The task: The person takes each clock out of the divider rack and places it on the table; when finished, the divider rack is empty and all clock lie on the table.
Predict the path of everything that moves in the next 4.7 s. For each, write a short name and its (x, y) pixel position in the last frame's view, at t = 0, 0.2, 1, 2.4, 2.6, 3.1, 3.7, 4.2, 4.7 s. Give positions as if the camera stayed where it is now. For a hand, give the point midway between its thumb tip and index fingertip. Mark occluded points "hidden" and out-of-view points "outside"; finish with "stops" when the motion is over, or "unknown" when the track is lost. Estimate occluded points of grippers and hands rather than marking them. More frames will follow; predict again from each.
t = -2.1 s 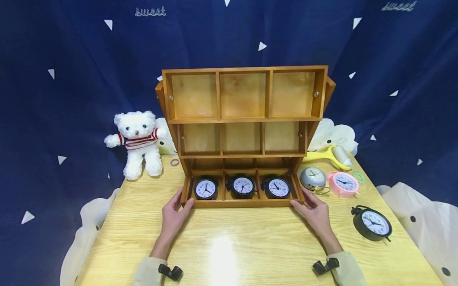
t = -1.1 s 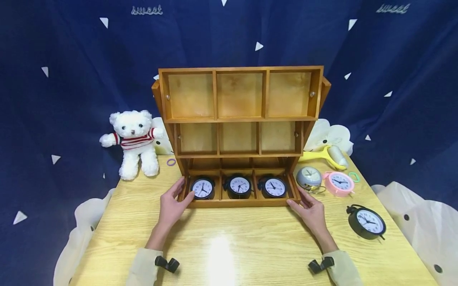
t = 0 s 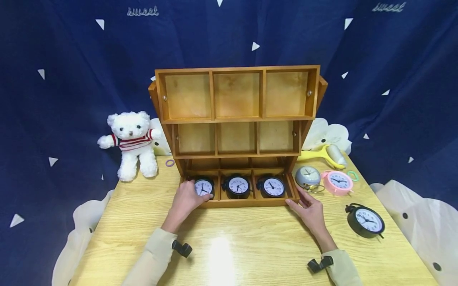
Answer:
black round alarm clock: (203, 188) (203, 187) (204, 187) (182, 190) (172, 193) (155, 192) (160, 187) stops
left hand: (207, 192) (207, 194) (207, 194) (185, 191) (175, 195) (158, 193) (163, 189) (165, 186) (164, 185)

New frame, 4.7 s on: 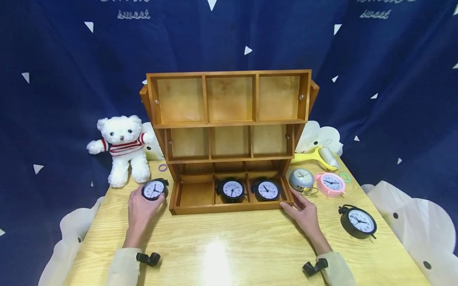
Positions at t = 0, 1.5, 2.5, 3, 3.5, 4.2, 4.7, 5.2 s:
left hand: (156, 190) (198, 189) (231, 188) (233, 189) (235, 192) (236, 190) (236, 188) (233, 189)

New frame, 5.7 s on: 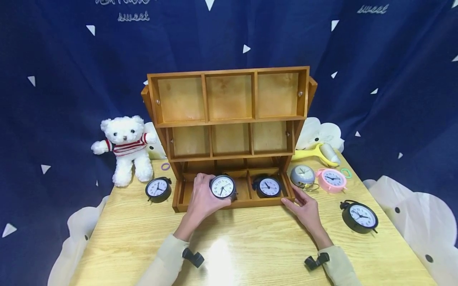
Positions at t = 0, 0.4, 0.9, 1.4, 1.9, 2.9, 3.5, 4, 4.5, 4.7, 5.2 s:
black round alarm clock: (223, 187) (214, 191) (191, 202) (161, 206) (127, 203) (126, 205) (126, 203) stops
left hand: (225, 189) (216, 194) (194, 204) (161, 207) (129, 206) (126, 206) (126, 204) (126, 202) (125, 192) (131, 186) (157, 186)

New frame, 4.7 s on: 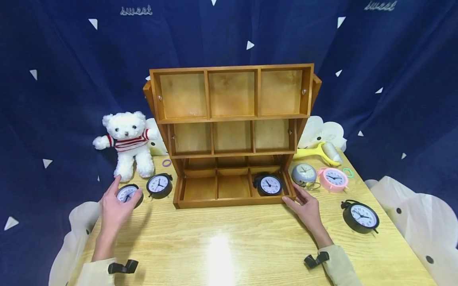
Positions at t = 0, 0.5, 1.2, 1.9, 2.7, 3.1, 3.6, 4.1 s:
left hand: (133, 182) (158, 183) (207, 183) (232, 185) (260, 184) (268, 184) (273, 189) (275, 189)

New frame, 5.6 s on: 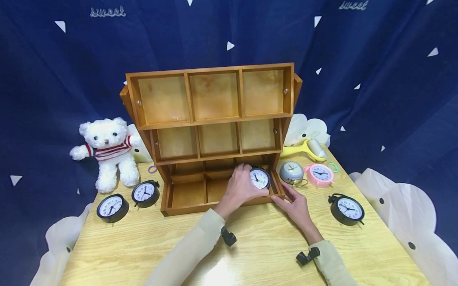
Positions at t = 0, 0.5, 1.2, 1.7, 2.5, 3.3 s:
black round alarm clock: (259, 179) (249, 184) (224, 196) (200, 201) (144, 225) (135, 234)
left hand: (262, 182) (253, 187) (227, 198) (204, 204) (149, 225) (139, 235)

